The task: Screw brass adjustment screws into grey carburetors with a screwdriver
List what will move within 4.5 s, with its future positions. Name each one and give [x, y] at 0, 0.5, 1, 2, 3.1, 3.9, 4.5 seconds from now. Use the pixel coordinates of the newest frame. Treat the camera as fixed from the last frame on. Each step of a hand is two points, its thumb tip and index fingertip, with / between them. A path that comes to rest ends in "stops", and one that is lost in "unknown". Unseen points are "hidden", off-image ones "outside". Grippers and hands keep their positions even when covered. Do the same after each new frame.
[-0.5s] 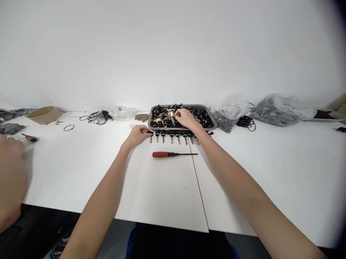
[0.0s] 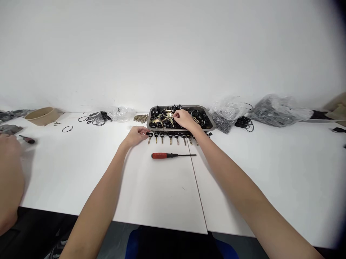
left hand: [151, 137]/[150, 133] [152, 135]/[148, 134] [148, 135]/[147, 135] [145, 135]/[146, 136] [145, 135]/[146, 137] [114, 126]/[117, 125] [82, 120]/[71, 113]

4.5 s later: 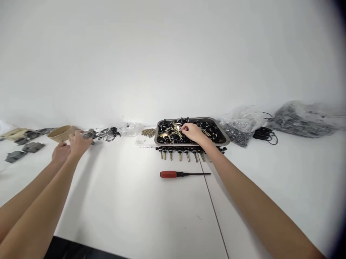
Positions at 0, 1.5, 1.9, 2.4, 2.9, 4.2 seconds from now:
grey metal carburetor: [89, 136] [112, 148] [160, 195] [219, 222] [218, 212] [195, 198]
left hand: [93, 138]/[84, 132] [115, 143]/[108, 138] [161, 189]/[156, 173] [215, 218]/[209, 190] [153, 147]/[154, 144] [163, 154]/[162, 149]
right hand: [184, 131]/[182, 132] [185, 123]/[182, 123] [181, 201]/[172, 175] [244, 248]/[230, 211] [226, 225]/[224, 209] [207, 184]/[205, 193]

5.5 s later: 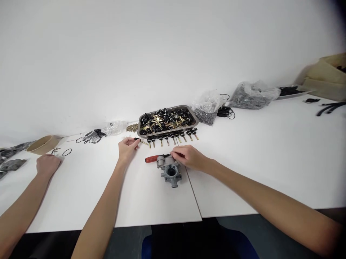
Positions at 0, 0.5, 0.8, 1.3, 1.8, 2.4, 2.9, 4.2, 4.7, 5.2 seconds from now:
brass shaft with black head: [141, 141] [138, 141] [142, 171] [154, 175] [154, 176] [154, 176] [164, 175] stops
left hand: [141, 139]/[135, 141] [138, 139]/[137, 140] [142, 167]/[141, 175] [153, 170]/[150, 182] [151, 169]/[146, 183] [149, 169]/[143, 183] [162, 168]/[157, 183] [159, 178]/[156, 176] stops
right hand: [172, 153]/[179, 160] [171, 154]/[175, 161] [174, 166]/[166, 157] [182, 176]/[167, 160] [179, 172]/[168, 160] [178, 174]/[169, 160] [179, 175]/[169, 160] [179, 174]/[171, 162] stops

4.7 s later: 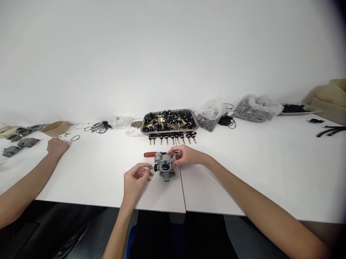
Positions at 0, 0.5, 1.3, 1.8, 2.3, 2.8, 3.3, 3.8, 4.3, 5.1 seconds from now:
red-handled screwdriver: [158, 153] [158, 153] [158, 153] [158, 153] [149, 141] [111, 128] [110, 135] [111, 135] [114, 135] [115, 135]
left hand: [150, 169]/[151, 167] [152, 167]/[151, 166] [155, 167]/[158, 167] [153, 148]/[153, 145] [146, 141]/[146, 139] [107, 127]/[106, 128] [106, 132]/[103, 136] [108, 132]/[105, 135] [109, 132]/[107, 134] [111, 132]/[107, 134]
right hand: [171, 168]/[167, 158] [171, 167]/[167, 157] [172, 168]/[167, 157] [171, 160]/[165, 154] [171, 154]/[165, 153] [169, 152]/[164, 152] [160, 134]/[160, 135] [146, 125]/[144, 123] [148, 125]/[147, 126] [148, 119]/[148, 121]

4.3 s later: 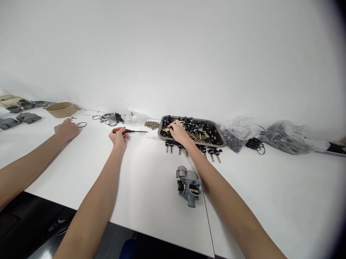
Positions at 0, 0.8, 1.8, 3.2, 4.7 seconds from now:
round brass plate: hidden [172, 125] [195, 182] [197, 186] [198, 188]
right hand: [171, 128]/[168, 129] [176, 123]/[174, 125] [203, 179]/[197, 176] [203, 188]/[192, 180] [205, 185]/[197, 182]

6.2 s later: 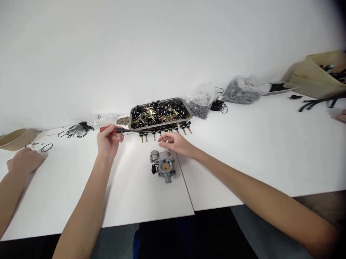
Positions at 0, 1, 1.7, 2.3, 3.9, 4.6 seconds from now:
red-handled screwdriver: [121, 130] [132, 134] [131, 134] [130, 134] hidden [156, 142]
left hand: [115, 126]/[113, 130] [128, 128]/[124, 131] stops
right hand: [159, 144]/[159, 142] [158, 142]/[160, 145] [159, 145]/[160, 147] [159, 145]/[161, 147] [167, 180]/[148, 158] [166, 181]/[147, 161]

